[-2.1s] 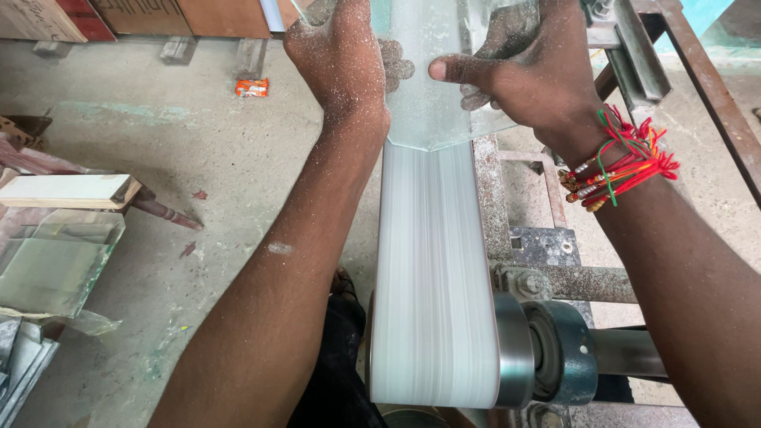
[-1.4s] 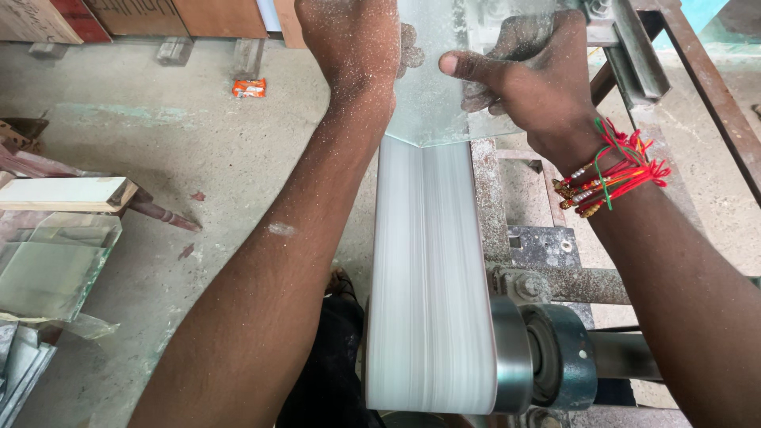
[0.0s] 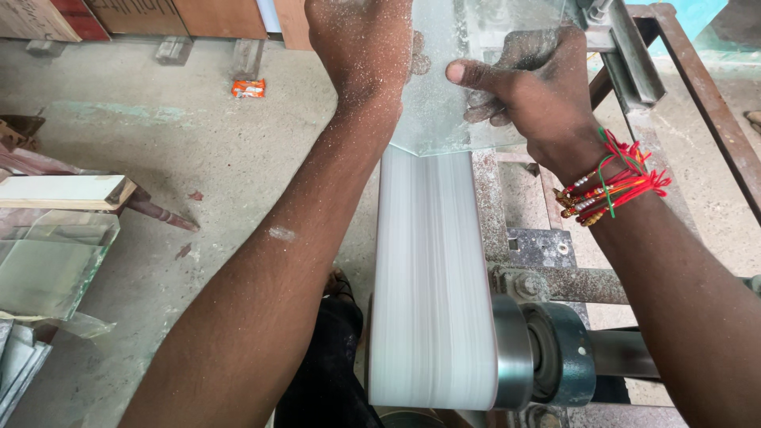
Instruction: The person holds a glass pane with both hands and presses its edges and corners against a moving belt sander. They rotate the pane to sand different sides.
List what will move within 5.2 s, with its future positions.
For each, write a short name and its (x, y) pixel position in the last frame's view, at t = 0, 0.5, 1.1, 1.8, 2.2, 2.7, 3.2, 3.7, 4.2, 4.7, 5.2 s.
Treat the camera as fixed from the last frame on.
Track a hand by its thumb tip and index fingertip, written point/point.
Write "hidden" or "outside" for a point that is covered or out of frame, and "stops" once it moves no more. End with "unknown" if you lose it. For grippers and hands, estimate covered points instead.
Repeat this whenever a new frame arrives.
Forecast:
clear glass pane with clipped corners: (458, 48) (438, 47) (403, 46) (352, 38) (291, 37) (268, 42) (295, 38) (362, 38) (399, 42) (429, 48) (450, 48)
left hand: outside outside/(375, 10) outside/(346, 14) (299, 15)/(326, 42) (256, 40)/(277, 38) (241, 66)/(266, 57) (264, 33)/(285, 38) (307, 11)/(335, 37) (342, 2)/(354, 35) outside/(371, 11) outside
right hand: (451, 74)/(480, 64) (444, 73)/(470, 46) (427, 73)/outside (399, 86)/(436, 18) (393, 87)/(433, 9) (388, 93)/(427, 14) (399, 92)/(441, 11) (413, 82)/(460, 6) (431, 75)/(473, 14) (444, 69)/(487, 6) (445, 78)/(471, 83)

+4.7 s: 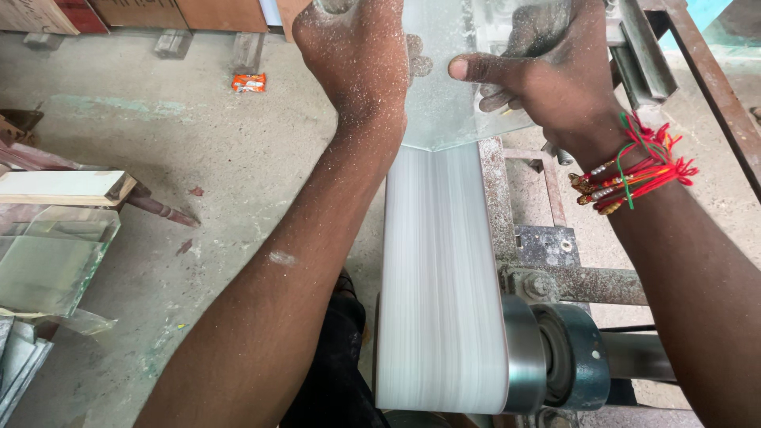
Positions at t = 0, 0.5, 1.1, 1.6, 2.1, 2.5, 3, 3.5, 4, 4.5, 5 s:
clear glass pane with clipped corners: (442, 42) (463, 42) (455, 44) (434, 34) (362, 10) outside (475, 3) outside (559, 9) (580, 13) (576, 14)
left hand: outside/(382, 3) outside outside outside/(368, 2) outside/(340, 9) outside/(371, 60) (326, 63)/outside outside (507, 15)/(409, 40) (501, 75)/(412, 19) (496, 70)/(399, 9)
right hand: (459, 63)/outside (457, 73)/(484, 79) (451, 68)/(474, 65) (453, 55)/(490, 1) (527, 16)/outside outside outside outside outside outside/(590, 50) outside/(573, 17)

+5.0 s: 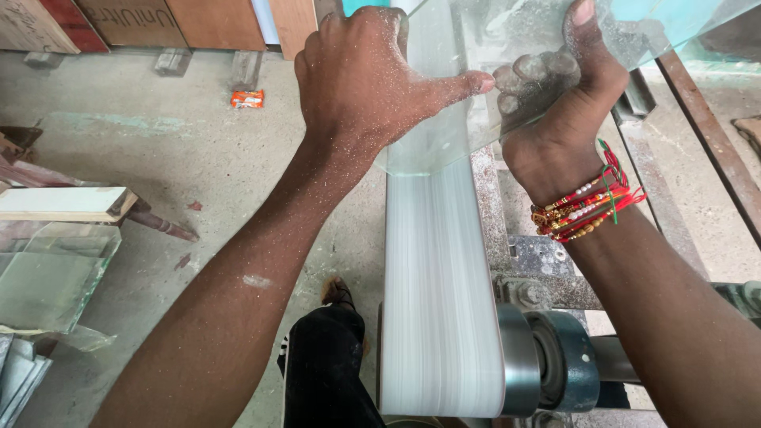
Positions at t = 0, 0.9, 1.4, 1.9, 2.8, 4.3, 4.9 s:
clear glass pane with clipped corners: (553, 38) (544, 41) (537, 37) (532, 36) (539, 36) (540, 41) (548, 39)
left hand: (482, 88)/(392, 33) (480, 91)/(400, 15) (482, 87)/(405, 15) (480, 79)/(405, 18) (483, 85)/(405, 15) (482, 90)/(394, 60) (482, 89)/(399, 59)
right hand: (591, 13)/(552, 40) (587, 18)/(547, 36) (591, 17)/(553, 57) (597, 15)/(557, 50) (589, 22)/(548, 19) (587, 39)/(546, 5) (591, 35)/outside

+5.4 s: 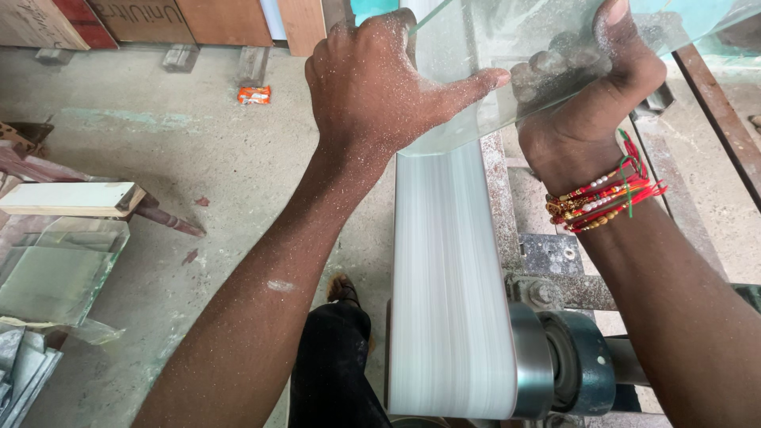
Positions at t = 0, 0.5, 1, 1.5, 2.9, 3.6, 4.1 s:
clear glass pane with clipped corners: (565, 31) (567, 30) (563, 29) (561, 30) (559, 31) (561, 29) (590, 10)
left hand: (496, 80)/(407, 52) (503, 77)/(416, 21) (503, 78)/(421, 6) (502, 79)/(420, 9) (501, 78)/(422, 12) (501, 79)/(418, 18) (509, 80)/(415, 57)
right hand: (620, 22)/outside (628, 26)/outside (632, 20)/(574, 23) (629, 17)/(573, 10) (628, 14)/outside (625, 16)/outside outside/(581, 25)

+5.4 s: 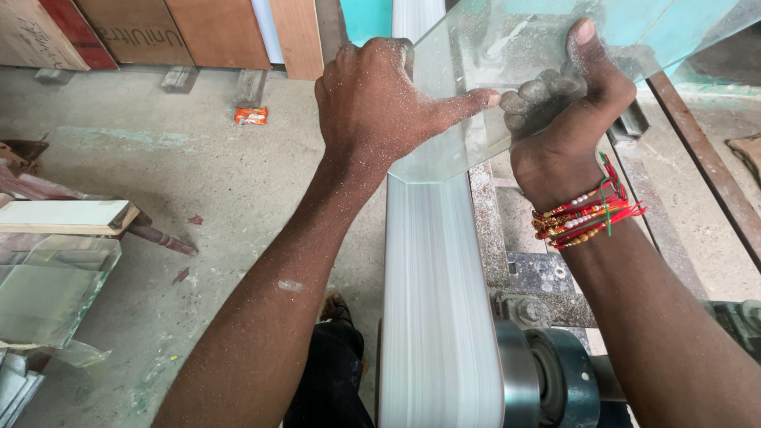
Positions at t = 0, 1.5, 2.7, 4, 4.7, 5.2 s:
clear glass pane with clipped corners: (559, 48) (573, 57) (577, 68) (572, 74) (562, 80) (563, 82)
left hand: (487, 106)/(406, 84) (496, 122)/(411, 91) (495, 136)/(406, 102) (483, 147)/(395, 107) (480, 150)/(390, 114) (479, 154)/(391, 116)
right hand: (594, 33)/(549, 54) (601, 48)/(563, 54) (608, 60)/(567, 70) (592, 68)/(556, 89) (591, 73)/(550, 81) (592, 76)/(556, 78)

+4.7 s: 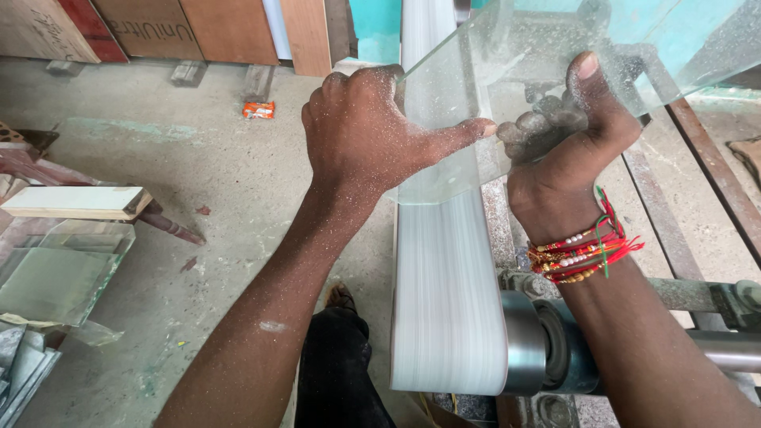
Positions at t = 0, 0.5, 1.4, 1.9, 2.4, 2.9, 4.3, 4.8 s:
left hand: (486, 136)/(400, 102) (485, 140)/(401, 104) (481, 145)/(398, 114) (481, 148)/(394, 119) (483, 147)/(399, 112) (478, 148)/(392, 125) (479, 148)/(388, 134) (478, 145)/(394, 122)

